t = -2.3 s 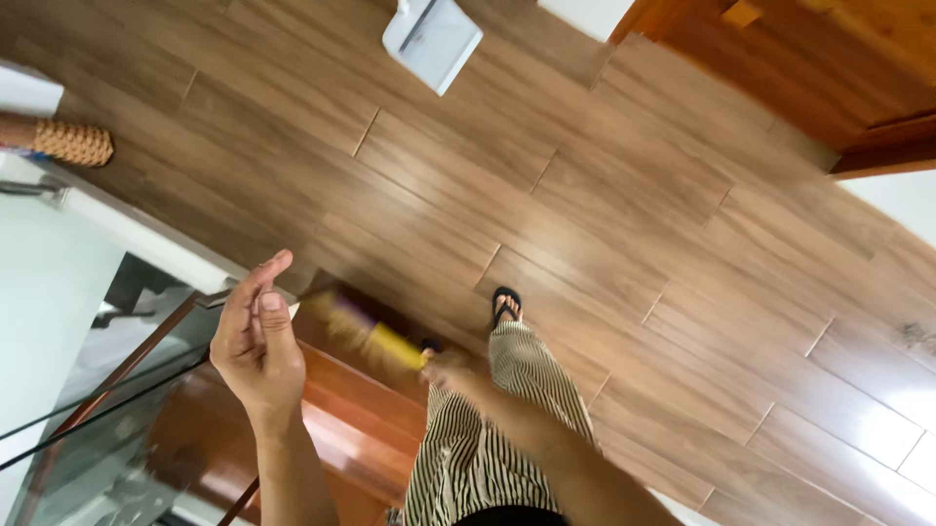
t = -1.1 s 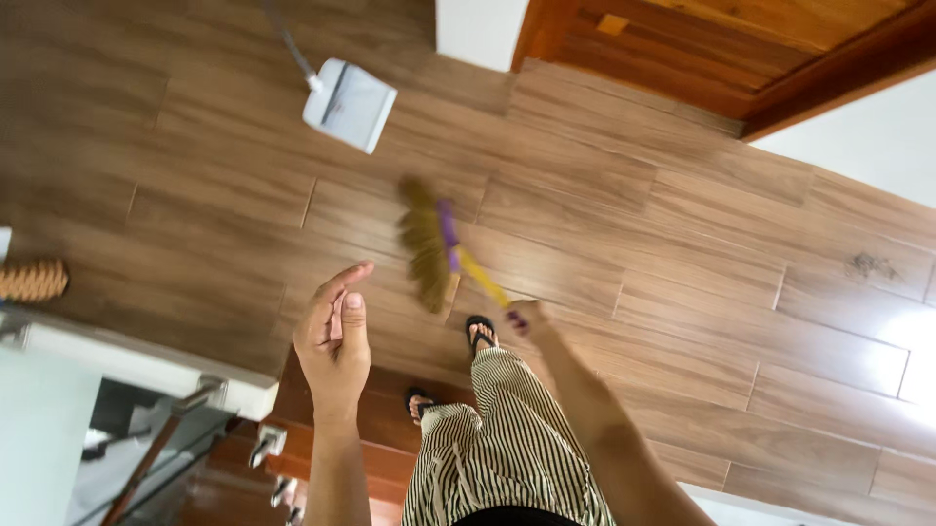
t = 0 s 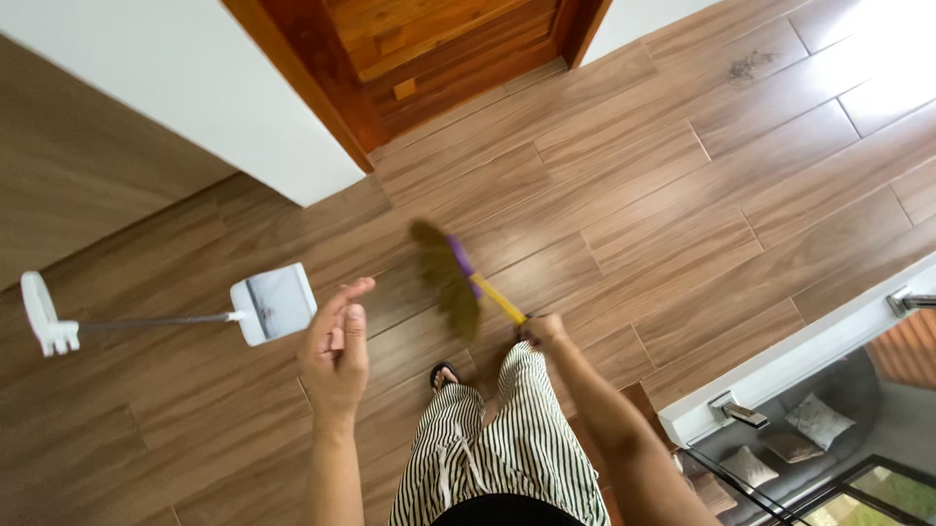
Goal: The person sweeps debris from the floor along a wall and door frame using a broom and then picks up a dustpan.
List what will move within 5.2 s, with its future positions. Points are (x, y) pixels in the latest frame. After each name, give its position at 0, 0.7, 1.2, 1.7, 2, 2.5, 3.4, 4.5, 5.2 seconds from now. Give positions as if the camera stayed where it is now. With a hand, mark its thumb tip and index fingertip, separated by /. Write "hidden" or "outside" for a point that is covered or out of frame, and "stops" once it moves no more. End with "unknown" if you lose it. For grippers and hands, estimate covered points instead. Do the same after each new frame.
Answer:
yellow and purple broom: (474, 281) (429, 280) (599, 182) (427, 237) (512, 189) (443, 148) (629, 106) (722, 84) (688, 108)
left hand: (359, 308)/(363, 288) (484, 212)/(486, 194) (513, 204)/(518, 191) (470, 147)/(478, 144) (442, 116)/(453, 117) (441, 59)/(450, 56) (613, 28)/(620, 20) (756, 14)/(761, 5) outside
right hand: (518, 323)/(519, 326) (495, 314)/(494, 321) (608, 236)/(604, 241) (485, 285)/(488, 289) (540, 236)/(540, 239) (478, 242)/(475, 245) (655, 158)/(658, 162) (736, 131)/(739, 131) (730, 146)/(731, 149)

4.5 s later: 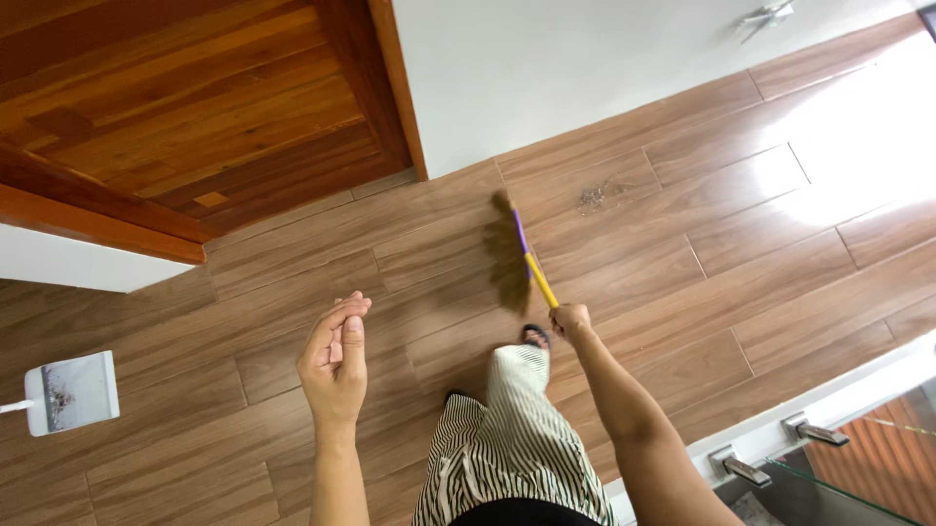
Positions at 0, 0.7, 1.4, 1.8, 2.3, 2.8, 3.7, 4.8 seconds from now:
yellow and purple broom: (526, 260) (496, 280) (509, 223) (555, 206) (421, 264) (268, 419) outside (63, 348)
white long-handled dustpan: (70, 393) (70, 393) (70, 393) (70, 393) (70, 393) (70, 393) (70, 393) (195, 348)
left hand: (356, 319)/(363, 309) (514, 247)/(521, 239) (587, 198)/(591, 191) (549, 220)/(553, 214) (367, 365)/(364, 355) outside outside outside/(7, 371)
right hand: (542, 310)/(543, 313) (540, 323)/(541, 327) (568, 279)/(566, 280) (577, 246)/(580, 246) (435, 294)/(441, 290) (270, 416)/(279, 413) outside (61, 377)/(59, 382)

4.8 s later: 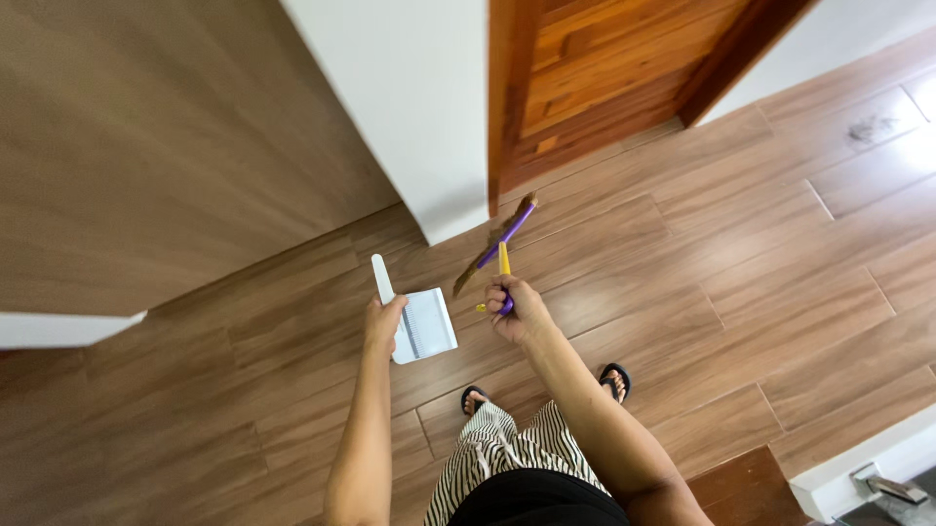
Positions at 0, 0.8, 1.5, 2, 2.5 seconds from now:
yellow and purple broom: (502, 248) (830, 106) (924, 40) outside outside
white long-handled dustpan: (418, 324) (632, 217) (713, 145) (777, 109) (782, 102)
left hand: (405, 297)/(401, 296) (679, 143)/(662, 144) (820, 41)/(804, 47) (884, 14)/(873, 16) (864, 7)/(858, 6)
right hand: (499, 276)/(499, 280) (804, 169)/(804, 173) (899, 122)/(895, 126) outside outside

